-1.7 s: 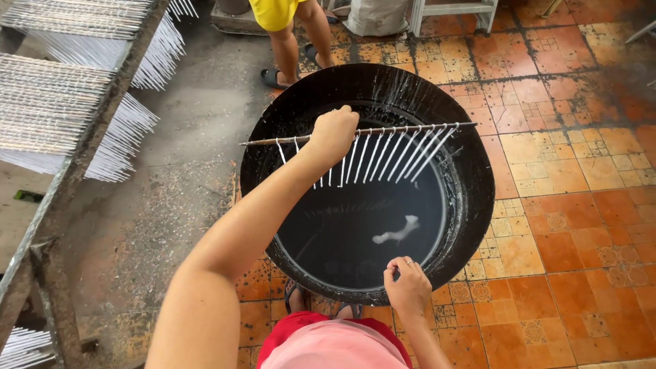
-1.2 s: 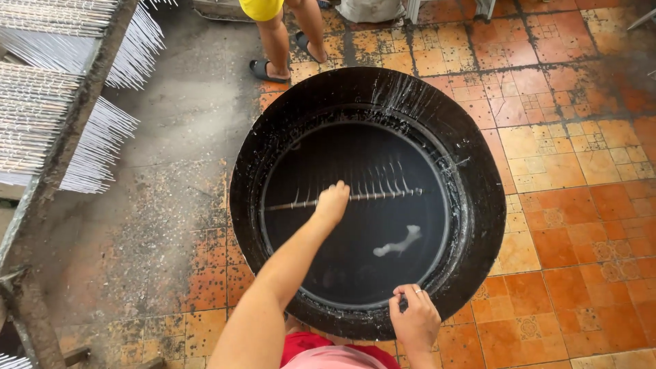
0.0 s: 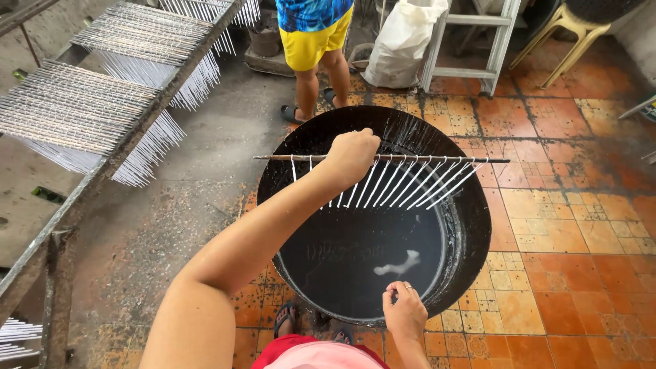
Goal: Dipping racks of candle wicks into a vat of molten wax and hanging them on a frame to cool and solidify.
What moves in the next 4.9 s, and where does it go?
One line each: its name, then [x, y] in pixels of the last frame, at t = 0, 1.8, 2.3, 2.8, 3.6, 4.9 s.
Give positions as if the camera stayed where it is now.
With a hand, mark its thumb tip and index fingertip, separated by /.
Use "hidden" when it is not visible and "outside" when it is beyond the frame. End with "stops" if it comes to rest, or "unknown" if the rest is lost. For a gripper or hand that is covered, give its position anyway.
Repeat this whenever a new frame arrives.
wooden rod with white candle wicks: [381, 164] [4, 209] outside outside outside outside
left hand: [361, 154]/[365, 158] outside outside outside outside outside
right hand: [392, 292]/[388, 294] [275, 349]/[273, 339] unknown

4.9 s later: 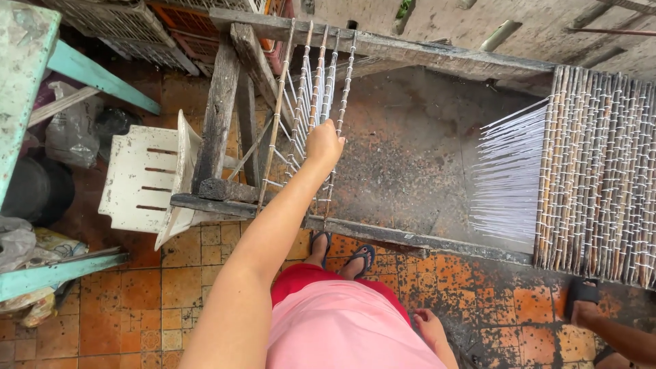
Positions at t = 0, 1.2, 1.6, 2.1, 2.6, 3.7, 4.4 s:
wooden rod with white candle wicks: hidden hidden [547, 163] [547, 163] [537, 169] outside outside
left hand: [343, 138]/[331, 134] [357, 187]/[351, 190] [437, 197]/[430, 199] [533, 197]/[528, 200] [531, 193]/[522, 190] [601, 368]/[596, 349] outside
right hand: [416, 316]/[415, 313] [426, 315]/[417, 318] [464, 315]/[454, 319] [539, 257]/[552, 247] [542, 261]/[565, 247] outside outside

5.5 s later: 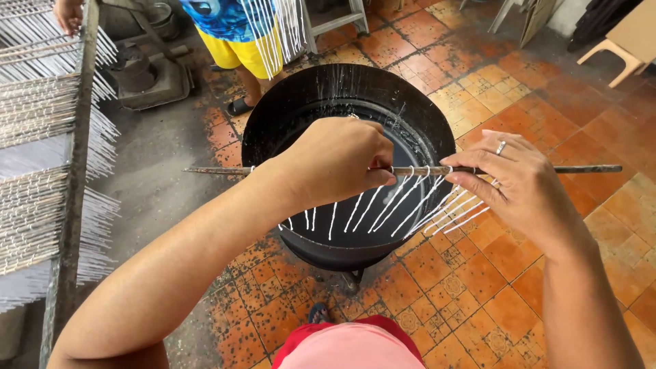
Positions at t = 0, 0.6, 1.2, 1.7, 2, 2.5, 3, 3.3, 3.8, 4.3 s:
wooden rod with white candle wicks: [400, 176] [405, 102] [358, 122] [345, 186] [347, 193] [344, 194] [346, 191] [341, 166] [377, 124] [364, 128]
left hand: [395, 181]/[377, 178] [381, 122]/[373, 122] [346, 130]/[342, 129] [340, 197]/[335, 196] [342, 205]/[338, 203] [339, 204]/[336, 203] [342, 203]/[338, 201] [335, 176]/[330, 174] [356, 140]/[351, 139] [348, 138]/[343, 136]
right hand: [450, 183]/[447, 162] [430, 106]/[422, 90] [420, 148]/[414, 144] [417, 177]/[412, 175] [416, 177]/[412, 176] [416, 176]/[411, 175] [418, 175]/[414, 177] [414, 189]/[413, 186] [407, 111]/[404, 102] [422, 111]/[422, 96]

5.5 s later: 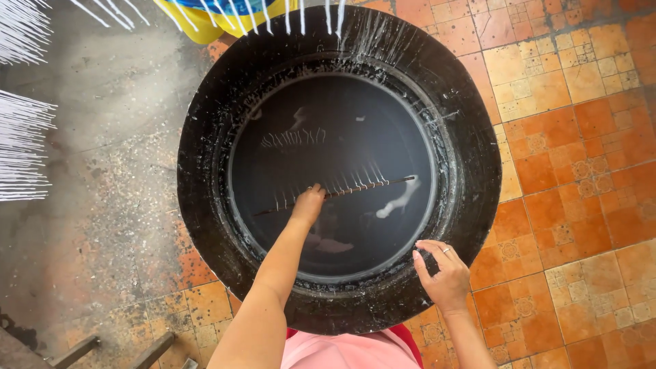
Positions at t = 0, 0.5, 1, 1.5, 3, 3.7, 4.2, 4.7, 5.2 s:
wooden rod with white candle wicks: [334, 193] [331, 175] [358, 225] [368, 285] [402, 344] outside outside outside [363, 214]
left hand: [323, 200]/[321, 196] [320, 183]/[316, 178] [324, 225]/[314, 221] [333, 302]/[323, 294] [367, 353]/[347, 356] outside outside outside [349, 216]/[343, 206]
right hand: [418, 252]/[417, 246] [414, 257]/[418, 253] [491, 233]/[506, 205] [518, 265]/[534, 233] [518, 269]/[520, 249] [438, 265]/[433, 247] outside outside [399, 295]/[389, 282]

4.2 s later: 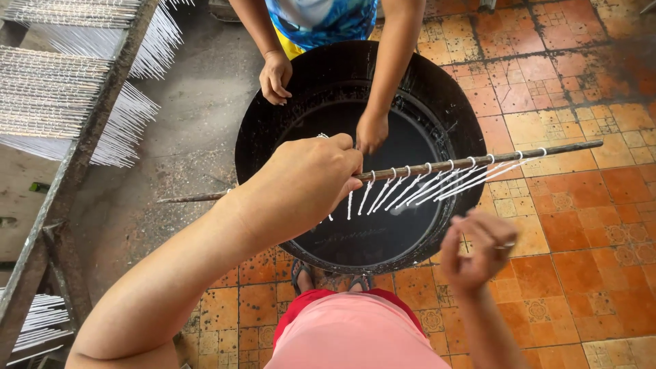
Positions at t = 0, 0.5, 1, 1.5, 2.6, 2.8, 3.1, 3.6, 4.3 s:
wooden rod with white candle wicks: [381, 177] [392, 184] [362, 153] [355, 180] [353, 154] [356, 148] [357, 160] [357, 170] [356, 174]
left hand: [361, 184]/[348, 180] [372, 192]/[357, 185] [352, 152]/[348, 145] [345, 186]/[341, 184] [345, 157]/[342, 151] [343, 149]/[339, 142] [332, 166]/[327, 157] [351, 173]/[344, 159] [331, 180]/[324, 162]
right hand: [459, 220]/[461, 220] [408, 180]/[403, 175] [388, 234]/[380, 220] [394, 241]/[396, 246] [399, 191]/[404, 181] [398, 154]/[400, 132] [395, 160]/[391, 148] [398, 167]/[393, 156] [397, 173]/[394, 163]

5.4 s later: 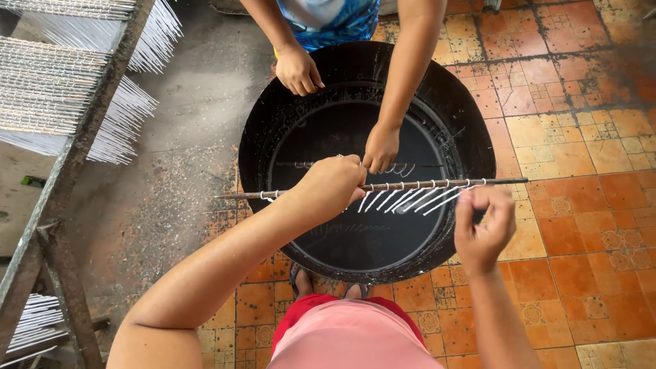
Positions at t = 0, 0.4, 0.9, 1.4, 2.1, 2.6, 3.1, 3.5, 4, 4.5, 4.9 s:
wooden rod with white candle wicks: [373, 190] [366, 195] [369, 198] [370, 201] [350, 179] [353, 195] [352, 187] [350, 152] [376, 162] [365, 162] [359, 192]
left hand: [361, 192]/[358, 186] [361, 200]/[355, 194] [361, 203]/[355, 199] [361, 204]/[356, 201] [348, 184]/[342, 180] [345, 198]/[344, 196] [344, 190]/[343, 188] [347, 153]/[345, 151] [363, 162]/[358, 155] [359, 163]/[355, 156] [355, 198]/[350, 193]
right hand: [465, 192]/[475, 203] [392, 247]/[395, 259] [394, 254]/[398, 254] [393, 252]/[394, 252] [396, 238]/[392, 235] [394, 230]/[392, 229] [396, 230]/[395, 230] [396, 244]/[394, 244] [393, 255]/[393, 254] [390, 253]/[396, 259] [388, 245]/[395, 255]

